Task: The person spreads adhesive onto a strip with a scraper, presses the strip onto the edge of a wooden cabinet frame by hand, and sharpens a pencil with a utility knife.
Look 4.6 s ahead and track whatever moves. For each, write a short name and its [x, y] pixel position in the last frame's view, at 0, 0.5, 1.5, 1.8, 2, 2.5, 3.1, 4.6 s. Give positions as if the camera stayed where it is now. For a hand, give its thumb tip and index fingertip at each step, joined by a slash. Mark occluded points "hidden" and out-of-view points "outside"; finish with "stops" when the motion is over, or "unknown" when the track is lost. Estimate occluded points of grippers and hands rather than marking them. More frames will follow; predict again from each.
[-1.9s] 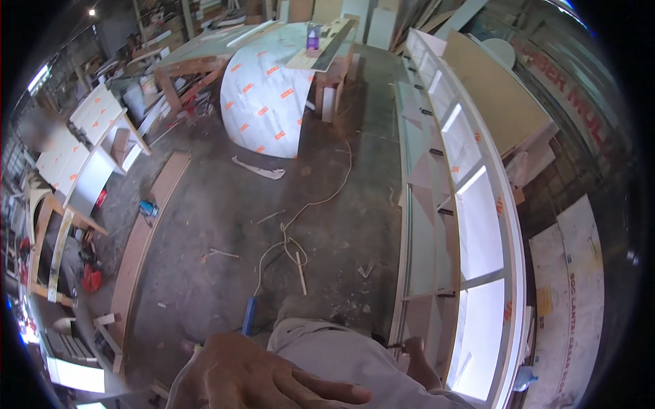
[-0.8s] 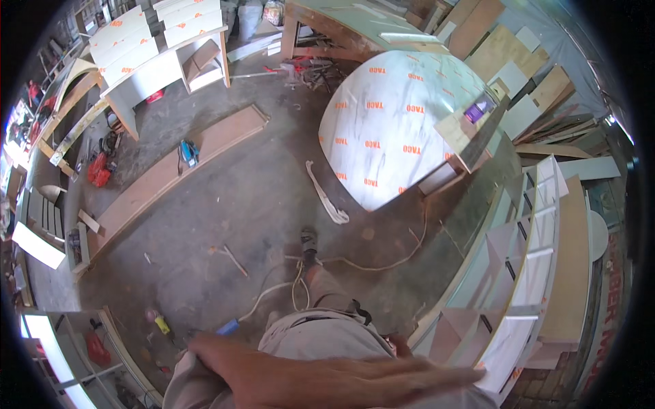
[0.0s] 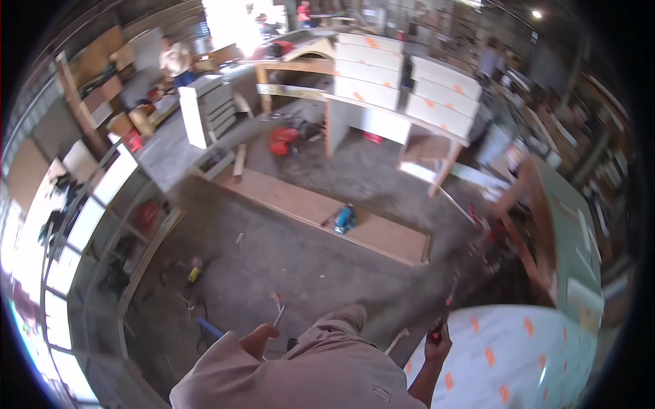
orange and black utility knife: [438, 328] [467, 246] [484, 200] hidden hidden hidden hidden hidden
left hand: [277, 335]/[272, 336] [366, 254]/[361, 255] [425, 246]/[421, 252] [428, 237]/[423, 242] [431, 228]/[425, 231] [443, 222]/[438, 227] [458, 224]/[452, 230] [500, 195]/[495, 198]
right hand: [444, 324]/[441, 317] [468, 240]/[466, 236] [479, 194]/[482, 200] [477, 190]/[476, 198] [478, 185]/[478, 193] [484, 180]/[484, 185] [498, 187]/[498, 191] [582, 260]/[585, 261]

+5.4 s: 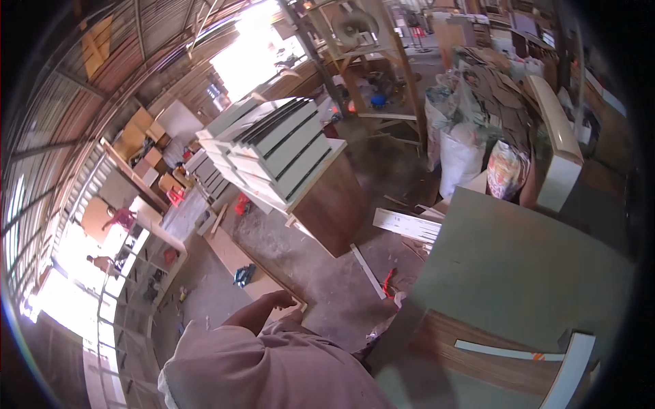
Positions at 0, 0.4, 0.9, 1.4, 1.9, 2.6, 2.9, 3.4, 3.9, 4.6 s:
orange and black utility knife: hidden hidden [323, 277] [205, 320] [186, 299] [163, 326] [160, 317] [155, 321] [155, 327] [166, 304]
red pencil: hidden hidden hidden [199, 329] [185, 317] [147, 335] [150, 340] [146, 329] stops
left hand: [298, 305]/[287, 310] [308, 314]/[306, 312] [238, 310]/[249, 313] [188, 329]/[200, 330] [181, 325]/[185, 325] [145, 336]/[149, 333] [147, 340]/[150, 338] [145, 330]/[148, 327] stops

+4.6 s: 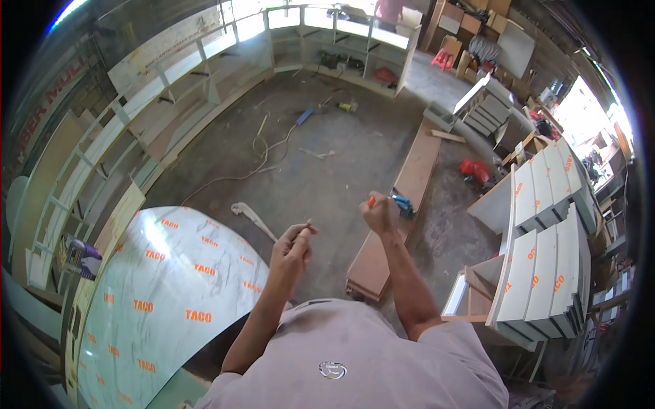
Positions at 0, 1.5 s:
orange and black utility knife: [370, 202] [339, 207]
red pencil: [306, 226] [309, 204]
left hand: [310, 228]/[320, 231] [307, 205]/[318, 209]
right hand: [362, 203]/[365, 203] [331, 208]/[341, 208]

